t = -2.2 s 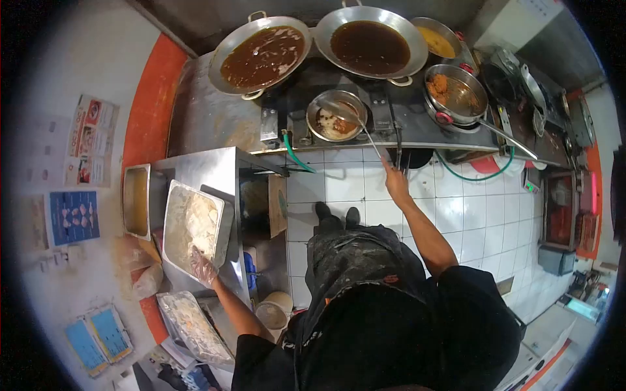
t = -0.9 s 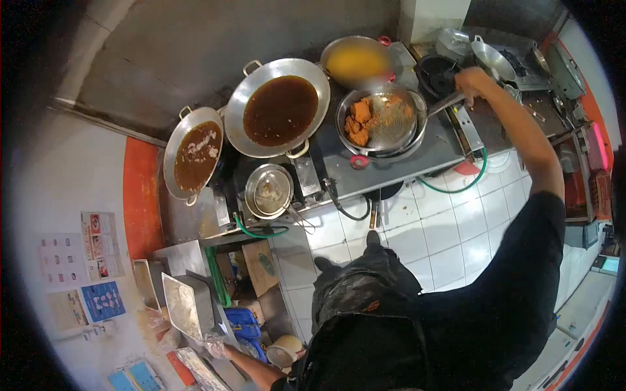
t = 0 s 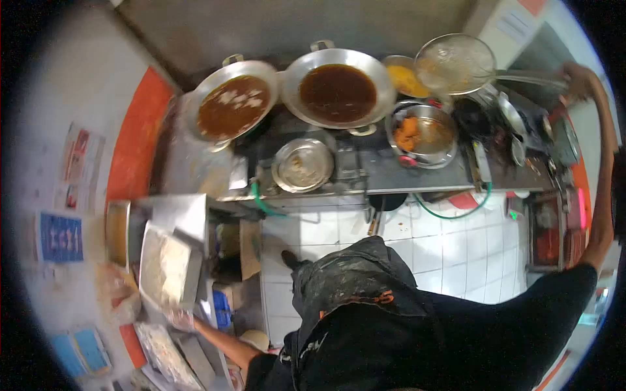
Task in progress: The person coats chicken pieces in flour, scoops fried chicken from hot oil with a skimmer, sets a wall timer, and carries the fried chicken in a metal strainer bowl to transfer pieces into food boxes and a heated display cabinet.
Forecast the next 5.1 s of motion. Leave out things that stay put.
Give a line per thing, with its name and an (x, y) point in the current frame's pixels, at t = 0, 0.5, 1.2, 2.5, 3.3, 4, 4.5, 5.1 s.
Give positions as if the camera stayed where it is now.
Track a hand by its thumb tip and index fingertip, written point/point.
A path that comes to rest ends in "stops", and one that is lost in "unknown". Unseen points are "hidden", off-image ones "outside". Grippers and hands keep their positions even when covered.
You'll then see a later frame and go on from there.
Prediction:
large long-handled mesh skimmer: (455, 65) (262, 58) (306, 56) (401, 54) (420, 55) (415, 57) (326, 8) (241, 81)
left hand: (168, 317)/(162, 308) (147, 293)/(140, 286) (153, 294)/(150, 287) (163, 312)/(160, 297) (165, 298)/(162, 282) (171, 301)/(165, 288) (168, 294)/(158, 286) (156, 287)/(153, 279)
right hand: (561, 93)/(559, 76) (307, 131)/(316, 116) (323, 132)/(326, 126) (431, 111)/(430, 93) (450, 111)/(451, 90) (450, 118)/(452, 99) (379, 86)/(382, 70) (259, 127)/(261, 108)

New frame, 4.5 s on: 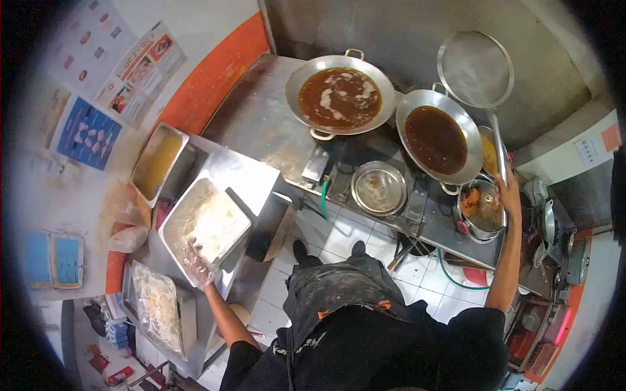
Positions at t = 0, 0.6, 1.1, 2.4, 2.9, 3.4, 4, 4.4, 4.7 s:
large long-handled mesh skimmer: (475, 69) (362, 82) (328, 90) (333, 94) stops
flour-coated chicken piece: hidden hidden hidden (209, 252) (213, 250) (212, 244) (212, 235) (198, 239) (178, 194)
spare clear plastic glove: hidden (213, 216) (213, 216) (213, 216) (213, 224) (202, 204) (209, 199) (215, 215) (215, 215)
left hand: (196, 254)/(188, 241) (188, 243)/(187, 233) (181, 233)/(185, 227) (213, 242)/(194, 232) (212, 237)/(200, 232) (216, 237)/(213, 235) (215, 228)/(216, 225) (197, 237)/(199, 235) (176, 198)/(178, 191)
right hand: (496, 174)/(502, 161) (381, 144)/(388, 127) (340, 153)/(353, 138) (349, 144)/(355, 144) (205, 230)/(202, 218) (182, 191)/(186, 190) (201, 188)/(202, 180) (277, 210)/(277, 205) (322, 230)/(323, 225)

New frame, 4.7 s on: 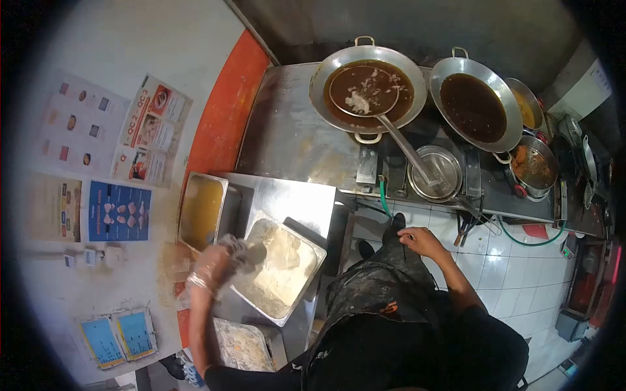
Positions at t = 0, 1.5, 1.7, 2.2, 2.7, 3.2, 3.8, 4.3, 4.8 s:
flour-coated chicken piece: (245, 254) (235, 245) (252, 284) (263, 288) (259, 297) (246, 291) (362, 99) (359, 89) (360, 86)
left hand: (244, 259)/(243, 250) (231, 253)/(231, 249) (240, 284)/(239, 284) (256, 289)/(253, 289) (249, 296)/(250, 295) (240, 287)/(241, 287) (351, 90)/(349, 87) (349, 73)/(349, 75) (257, 149)/(258, 147)
right hand: (401, 240)/(399, 234) (442, 223)/(439, 221) (448, 244)/(448, 245) (433, 263)/(432, 265) (432, 264)/(430, 264) (432, 259)/(431, 256) (448, 275)/(446, 275) (464, 266)/(461, 265) (454, 253)/(451, 253)

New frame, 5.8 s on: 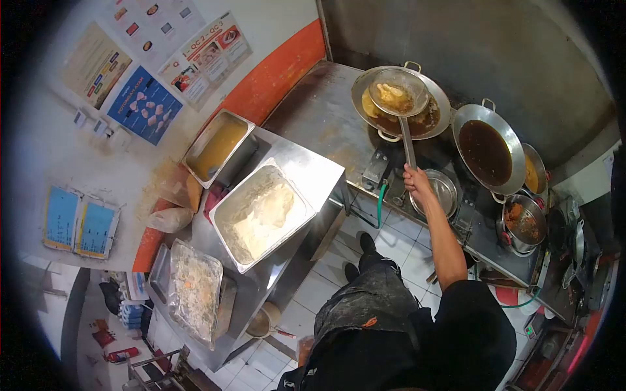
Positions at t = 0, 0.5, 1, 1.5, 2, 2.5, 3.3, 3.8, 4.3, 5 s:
left hand: (313, 337)/(311, 335) (314, 328)/(313, 326) (317, 282)/(330, 277) (335, 282)/(356, 267) (341, 309)/(325, 294) (238, 277)/(226, 266) (173, 280)/(175, 273) (171, 280)/(173, 273) (95, 198)/(96, 194) (78, 121)/(80, 119)
right hand: (406, 165)/(408, 168) (415, 156)/(411, 163) (375, 256)/(372, 248) (359, 258)/(359, 260) (292, 219)/(292, 222) (257, 185)/(258, 186) (101, 126)/(103, 126) (92, 123)/(98, 112) (81, 115)/(84, 109) (82, 115)/(82, 111)

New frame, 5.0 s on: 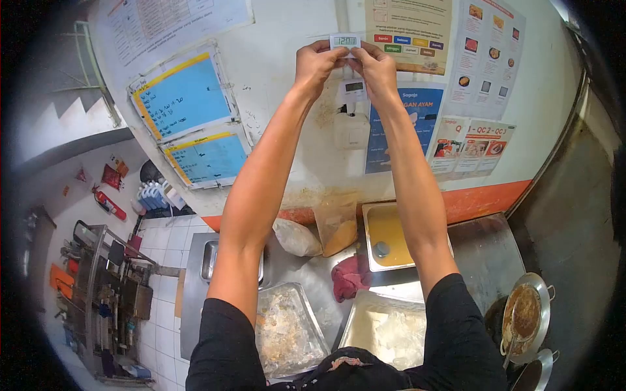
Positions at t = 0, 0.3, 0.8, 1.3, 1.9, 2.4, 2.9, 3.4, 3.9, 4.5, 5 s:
right hand: (356, 49)/(355, 44) (348, 48)/(350, 44) (358, 48)/(353, 44) (350, 47)/(351, 42) (349, 49)/(349, 43) (349, 49)/(349, 43) (348, 47)/(348, 43) (349, 46)/(348, 43) (347, 47)/(347, 43) (347, 47)/(348, 43) (356, 64)/(361, 54)

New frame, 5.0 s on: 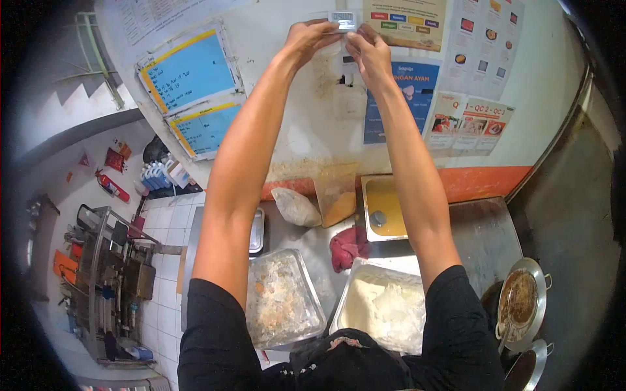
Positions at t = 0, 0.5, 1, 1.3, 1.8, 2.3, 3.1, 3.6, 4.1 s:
steel pan of flour: (382, 306) (382, 306) (382, 306) (382, 306) (382, 306) (391, 306) (411, 322) (478, 313) (571, 284)
plastic-lined metal tray stacked on a pan: (278, 299) (278, 299) (278, 299) (278, 299) (278, 299) (278, 299) (298, 312) (340, 318) (466, 312)
left hand: (332, 24)/(337, 26) (337, 26)/(336, 27) (328, 27)/(328, 29) (332, 22)/(330, 24) (317, 38)/(314, 38) (202, 310)/(195, 303) (245, 329)/(249, 324) (271, 333)/(276, 328) (399, 311)/(401, 309)
right hand: (352, 37)/(357, 29) (414, 278)/(417, 256) (420, 350)/(416, 349) (423, 352)/(420, 348) (399, 358)/(394, 364) (393, 340)/(388, 338) (420, 360)/(420, 355) (481, 354)/(481, 350) (566, 326)/(567, 323)

